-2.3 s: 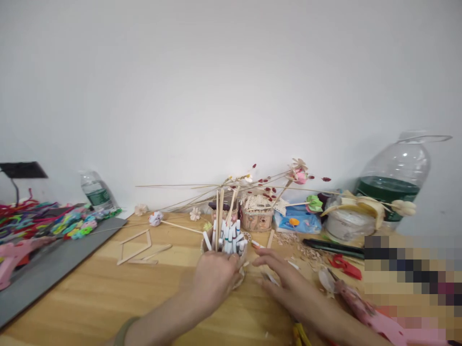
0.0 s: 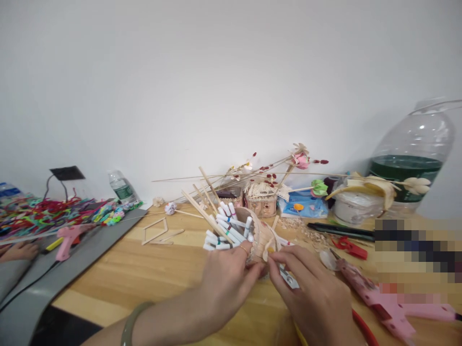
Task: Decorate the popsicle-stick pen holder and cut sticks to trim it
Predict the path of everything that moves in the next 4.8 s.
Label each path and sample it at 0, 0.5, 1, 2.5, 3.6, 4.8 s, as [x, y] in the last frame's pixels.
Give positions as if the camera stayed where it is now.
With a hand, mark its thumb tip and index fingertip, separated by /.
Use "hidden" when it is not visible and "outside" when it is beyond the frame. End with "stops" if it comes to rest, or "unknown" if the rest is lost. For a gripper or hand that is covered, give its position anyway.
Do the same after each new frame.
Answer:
popsicle-stick pen holder with lace trim: [256, 245] [260, 257] [259, 258] [237, 242] [231, 237] [231, 237]
bunch of white markers and wooden sticks: [225, 228] [230, 225] [232, 224] [238, 220] [233, 220] [233, 214]
left hand: [258, 262]/[255, 252] [258, 264]/[259, 258] [258, 270]/[261, 264] [228, 248]/[228, 251] [203, 202]/[205, 221] [231, 230]/[235, 202]
right hand: [278, 258]/[272, 262] [286, 246]/[282, 245] [276, 245]/[274, 250] [287, 249]/[275, 247] [268, 237]/[281, 247] [232, 230]/[228, 201]

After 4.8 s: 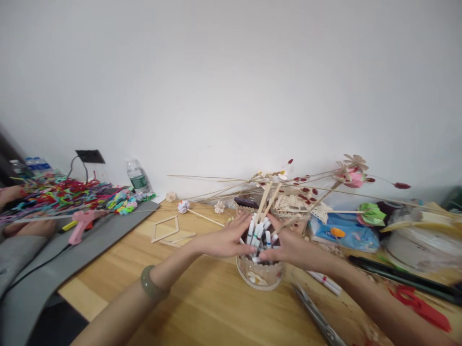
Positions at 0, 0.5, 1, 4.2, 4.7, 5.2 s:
bundle of translucent glue sticks: hidden hidden hidden [321, 197] [419, 215] [437, 274]
bunch of white markers and wooden sticks: [261, 234] [261, 231] [258, 242] [255, 239] stops
bunch of dried pink and white flowers: [307, 185] [307, 185] [307, 185] [280, 175] stops
left hand: [257, 254]/[262, 217] [275, 248]/[262, 201] [266, 225]/[270, 207] [287, 204]/[287, 209] unknown
right hand: [259, 255]/[254, 214] [255, 212]/[257, 199] [259, 236]/[263, 208] [331, 175]/[325, 176] [459, 213]/outside outside

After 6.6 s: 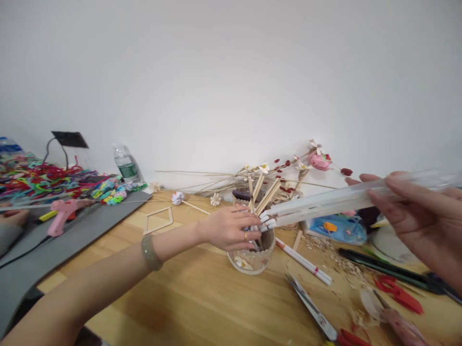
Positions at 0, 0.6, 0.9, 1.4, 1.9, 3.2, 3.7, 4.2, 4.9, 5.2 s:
popsicle-stick pen holder with lace trim: [250, 254] [250, 254] [250, 254] [251, 255] [251, 255] [259, 256] [263, 254] stops
bundle of translucent glue sticks: [354, 198] [288, 216] [271, 222] [272, 220] [272, 221] [271, 210] stops
bunch of white markers and wooden sticks: [258, 220] [250, 220] [248, 219] [246, 217] [247, 221] [249, 204] stops
left hand: [252, 248]/[258, 236] [242, 231]/[251, 226] [242, 234]/[254, 228] [237, 244]/[255, 240] [233, 252]/[252, 250] [266, 239]/[268, 232] [270, 267]/[272, 240] [269, 283]/[274, 239] [266, 280]/[274, 239] [266, 279]/[274, 238]
right hand: [381, 182]/[371, 178] [289, 197]/[286, 200] [274, 213]/[276, 206] [299, 207]/[297, 203] [319, 186]/[320, 190] unknown

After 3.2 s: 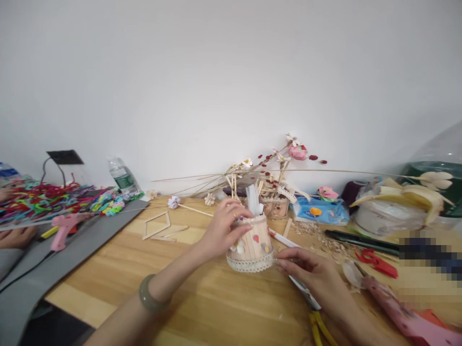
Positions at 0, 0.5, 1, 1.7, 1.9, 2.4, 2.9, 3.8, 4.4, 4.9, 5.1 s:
popsicle-stick pen holder with lace trim: [250, 244] [256, 242] [257, 241] [257, 240] [257, 241] [255, 240] [254, 239] [252, 246] [255, 256] stops
bundle of translucent glue sticks: [253, 200] [254, 201] [255, 201] [254, 200] [254, 200] [254, 199] [253, 199] [255, 205] [260, 213] stops
bunch of white markers and wooden sticks: [235, 197] [236, 196] [238, 197] [237, 198] [238, 198] [238, 197] [237, 198] [240, 206] [244, 215] [243, 217] [242, 218]
thin clear tape strip: hidden hidden hidden hidden hidden hidden hidden [276, 258] [285, 272] hidden hidden
left hand: [251, 225]/[253, 220] [257, 250]/[257, 227] [257, 265]/[259, 226] [254, 262]/[259, 225] [254, 262]/[259, 225] [251, 262]/[259, 225] [247, 258]/[258, 226] [241, 268]/[263, 227] [242, 274]/[259, 260] [234, 274]/[259, 280] [235, 279]/[262, 281]

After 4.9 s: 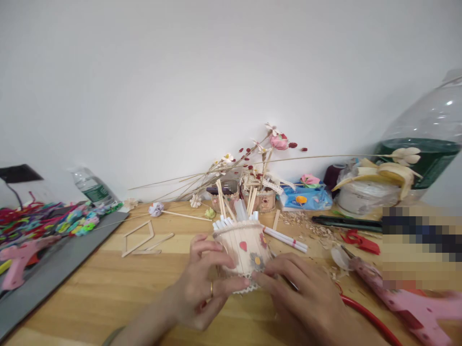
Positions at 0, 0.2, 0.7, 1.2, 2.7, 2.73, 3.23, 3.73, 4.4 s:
bundle of translucent glue sticks: [240, 210] [240, 210] [238, 210] [239, 209] [238, 211] [238, 211] [237, 212] [231, 210] [225, 210]
bunch of white markers and wooden sticks: [226, 218] [226, 219] [224, 219] [225, 219] [225, 220] [225, 219] [224, 218] [219, 219] [214, 218]
left hand: [221, 283]/[247, 287] [222, 288]/[251, 286] [235, 289]/[247, 281] [224, 281]/[245, 279] [222, 279]/[234, 280] [222, 280]/[234, 281] [219, 284]/[235, 282] [219, 284]/[234, 279] [218, 286]/[233, 278]
right hand: [272, 285]/[249, 276] [269, 283]/[251, 275] [281, 274]/[264, 281] [283, 272]/[268, 279] [282, 269]/[283, 279] [287, 266]/[288, 275] [310, 295]/[299, 271] [338, 230]/[319, 214] [288, 188]/[281, 191]

